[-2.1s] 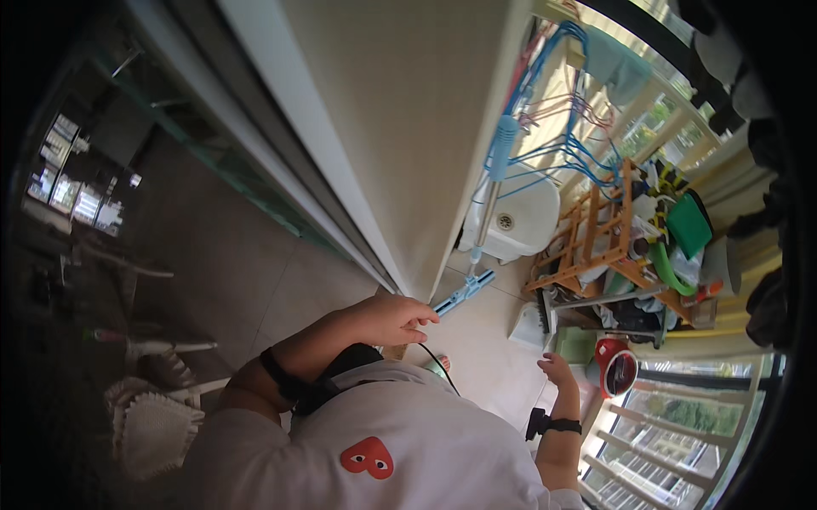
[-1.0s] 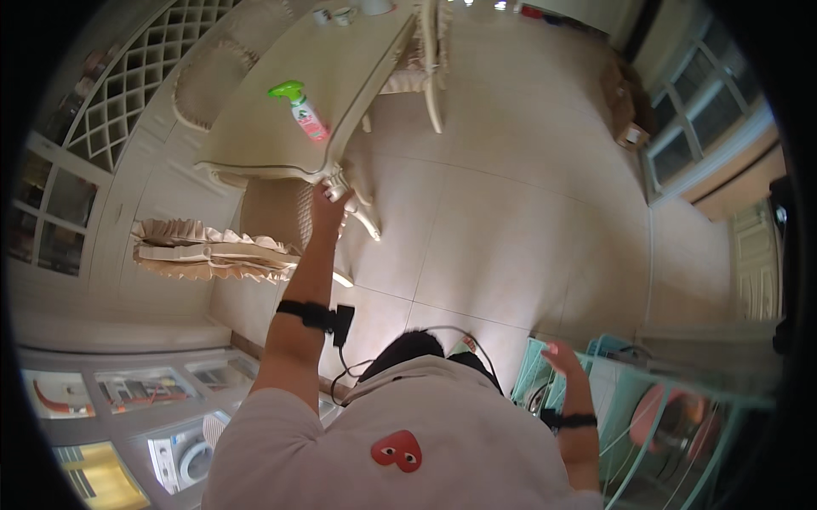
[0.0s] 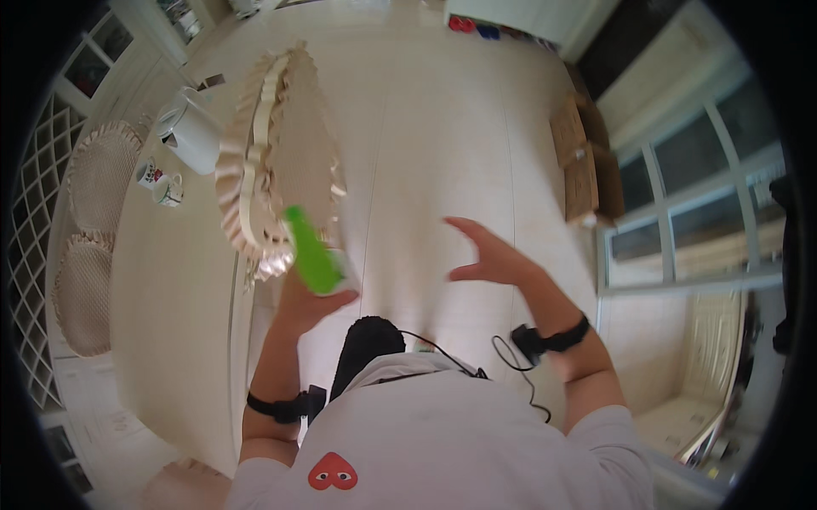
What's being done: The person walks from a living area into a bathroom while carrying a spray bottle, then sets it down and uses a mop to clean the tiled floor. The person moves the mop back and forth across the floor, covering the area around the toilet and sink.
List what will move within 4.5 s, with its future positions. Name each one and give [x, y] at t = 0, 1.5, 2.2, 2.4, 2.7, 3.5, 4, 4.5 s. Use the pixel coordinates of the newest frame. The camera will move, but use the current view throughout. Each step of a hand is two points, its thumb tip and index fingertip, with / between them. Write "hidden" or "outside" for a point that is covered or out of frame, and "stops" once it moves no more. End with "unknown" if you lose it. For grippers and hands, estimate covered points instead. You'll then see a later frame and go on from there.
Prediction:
pink spray bottle with green trigger: [322, 264] outside outside outside [195, 8] [140, 48] [113, 78] [91, 114]
left hand: [349, 298]/[331, 254] [264, 16]/[259, 21] [210, 10]/[208, 13] [197, 20]/[195, 23] [175, 49]/[174, 54] [136, 72]/[135, 76] [109, 87]/[107, 92] [96, 126]/[96, 130]
right hand: [458, 277]/[451, 220] outside outside outside [193, 12]/[190, 14] [139, 53]/[136, 58] [113, 84]/[110, 88] [92, 120]/[90, 125]

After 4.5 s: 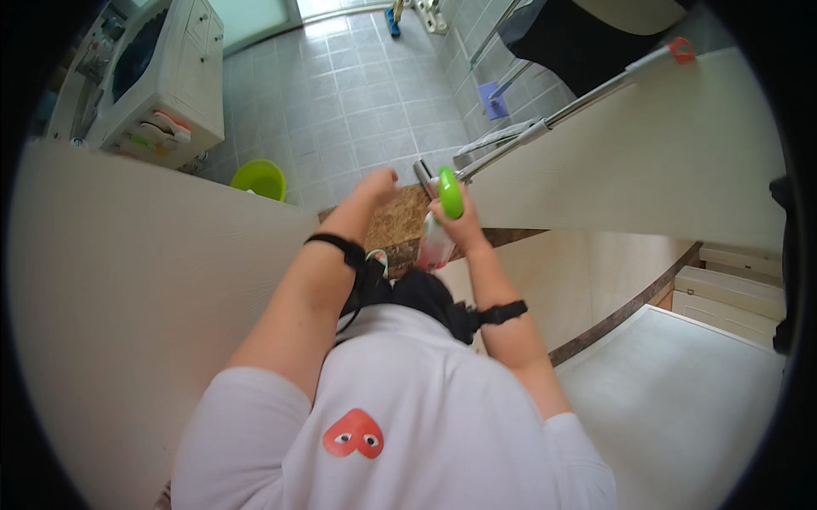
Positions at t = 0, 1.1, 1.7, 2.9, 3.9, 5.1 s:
pink spray bottle with green trigger: [440, 227] [440, 110] [397, 46] [438, 40] [434, 50] [317, 53]
blue sponge mop with steel handle: [393, 15] [393, 15] [393, 15] [393, 15] [393, 15] outside
grey flat mop with orange-tipped handle: [549, 122] [549, 122] [549, 122] [546, 150] [444, 26] [444, 26]
left hand: [398, 196]/[391, 186] outside outside [456, 35]/[466, 40] [453, 44]/[455, 49] outside
right hand: [429, 207]/[441, 185] [449, 78]/[463, 86] [414, 32]/[427, 41] [559, 181]/[558, 188] [428, 39]/[460, 58] [333, 59]/[329, 72]

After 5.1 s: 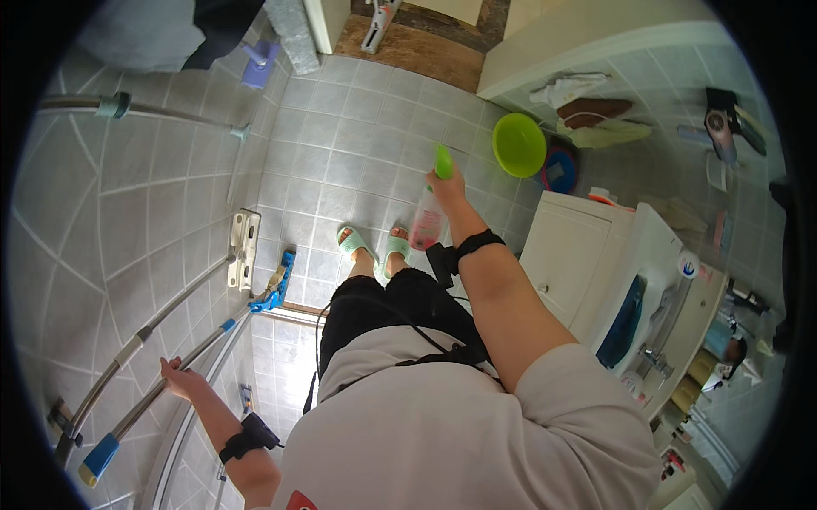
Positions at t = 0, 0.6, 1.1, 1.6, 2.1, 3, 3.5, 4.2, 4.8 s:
pink spray bottle with green trigger: [433, 207] [475, 257] [455, 284] [403, 297] [560, 455] stops
blue sponge mop with steel handle: [227, 326] [276, 257] [310, 194] [275, 220] [346, 252] [427, 352] [409, 166] [343, 234] [337, 191]
left hand: [159, 359]/[170, 364] [160, 280]/[176, 298] [162, 210]/[178, 227] [91, 219]/[114, 226] [251, 172]/[247, 172] [374, 303]/[363, 310] [341, 322]/[341, 303] [256, 407]/[250, 405] [266, 387]/[256, 386]
right hand: [427, 175]/[436, 166] [469, 238]/[480, 230] [448, 264]/[460, 254] [393, 288]/[406, 268] [576, 459]/[578, 469] [429, 291]/[403, 287] [385, 143]/[384, 143] [308, 277]/[312, 264] [307, 233]/[310, 231]

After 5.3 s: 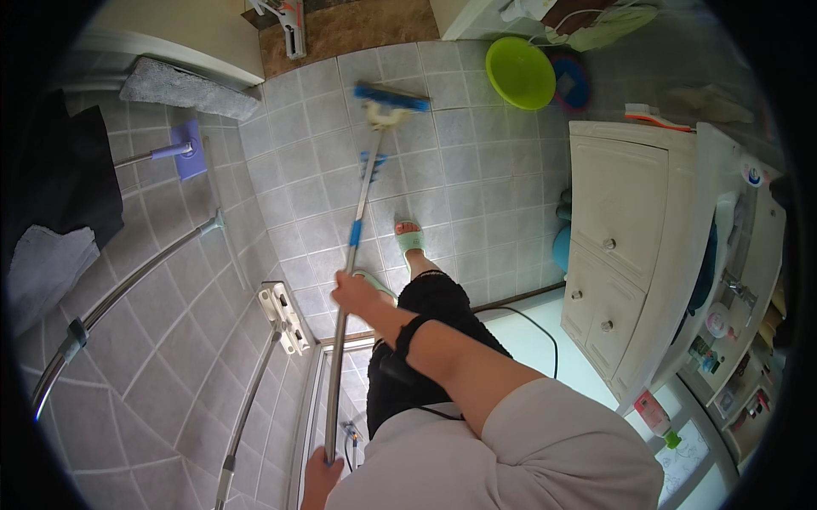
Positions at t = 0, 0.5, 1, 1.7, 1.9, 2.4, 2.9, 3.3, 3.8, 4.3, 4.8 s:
blue sponge mop with steel handle: [355, 235] [385, 208] [407, 198] [392, 201] [334, 247] [399, 196] [411, 190] [385, 198] [380, 203] [338, 233] [342, 235]
left hand: [341, 460]/[331, 460] [341, 442]/[339, 436] [342, 429]/[338, 422] [338, 423]/[330, 416] [323, 469]/[316, 464] [357, 440]/[357, 430] [377, 429]/[376, 420] [367, 442]/[367, 435] [371, 445]/[370, 437] [350, 462]/[346, 458] [360, 442]/[352, 440]
right hand: [337, 290]/[340, 285] [362, 260]/[365, 258] [380, 245]/[383, 245] [371, 247]/[374, 246] [320, 304]/[324, 300] [380, 248]/[378, 241] [396, 238]/[394, 235] [375, 251]/[373, 245] [374, 254]/[371, 249] [336, 284]/[332, 277] [334, 297]/[336, 275]

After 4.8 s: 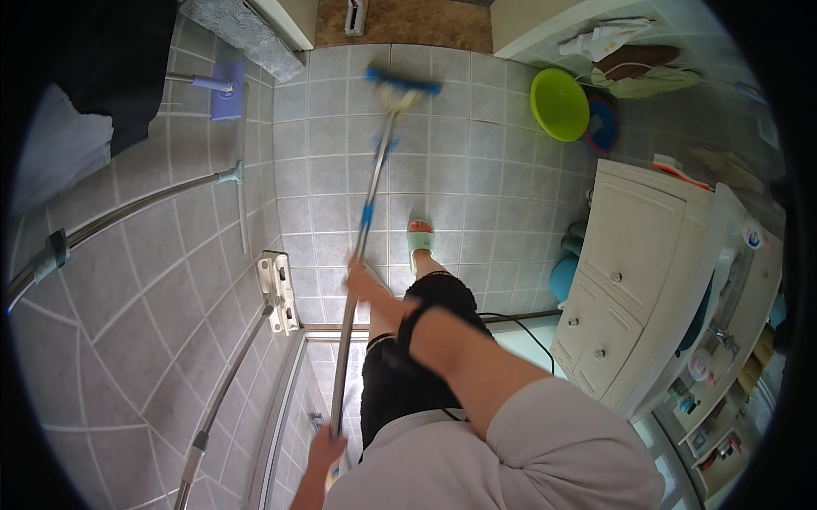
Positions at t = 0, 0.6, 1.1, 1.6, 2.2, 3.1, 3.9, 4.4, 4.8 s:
blue sponge mop with steel handle: [366, 217] [341, 240] [402, 117] [336, 316] [327, 343] [291, 222] [378, 222] [362, 289] [359, 346]
left hand: [345, 436]/[335, 432] [351, 453]/[342, 449] [363, 347]/[349, 330] [351, 507]/[345, 502] outside [333, 424]/[326, 423] [354, 432]/[347, 424] [317, 476]/[311, 470] [311, 490]/[304, 482]
right hand: [344, 279]/[349, 257] [327, 309]/[327, 284] [376, 176]/[386, 159] [330, 394]/[327, 368] [333, 412]/[331, 393] [293, 284]/[301, 268] [358, 282]/[367, 274] [336, 354]/[341, 338] [332, 403]/[340, 391]

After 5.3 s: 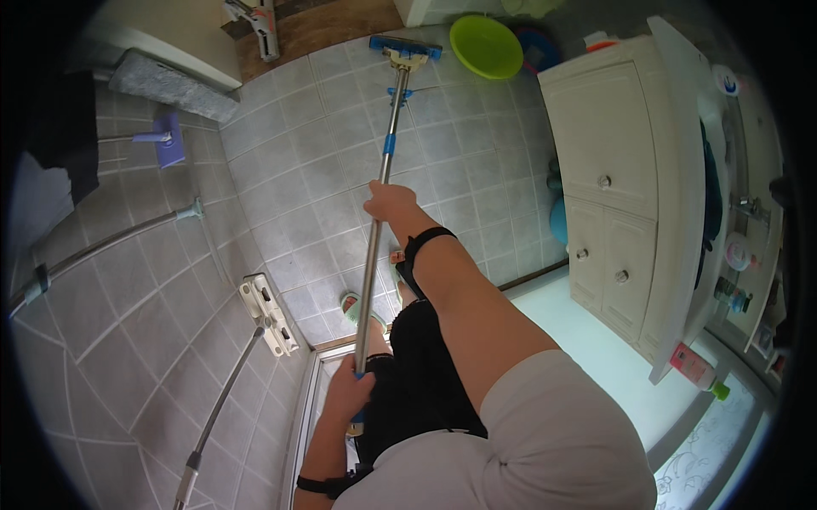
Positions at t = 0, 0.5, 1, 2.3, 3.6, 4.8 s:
blue sponge mop with steel handle: [389, 147] [375, 295] [392, 299] [432, 210] [437, 282] [492, 198]
left hand: [366, 379]/[358, 372] [324, 496]/[314, 495] [329, 492]/[320, 491] [349, 442]/[352, 435] [340, 483]/[344, 478] [378, 387]/[368, 374]
right hand: [368, 211]/[379, 205] [343, 364]/[350, 352] [357, 356]/[366, 344] [405, 236]/[414, 227] [409, 304]/[421, 293] [457, 215]/[463, 216]

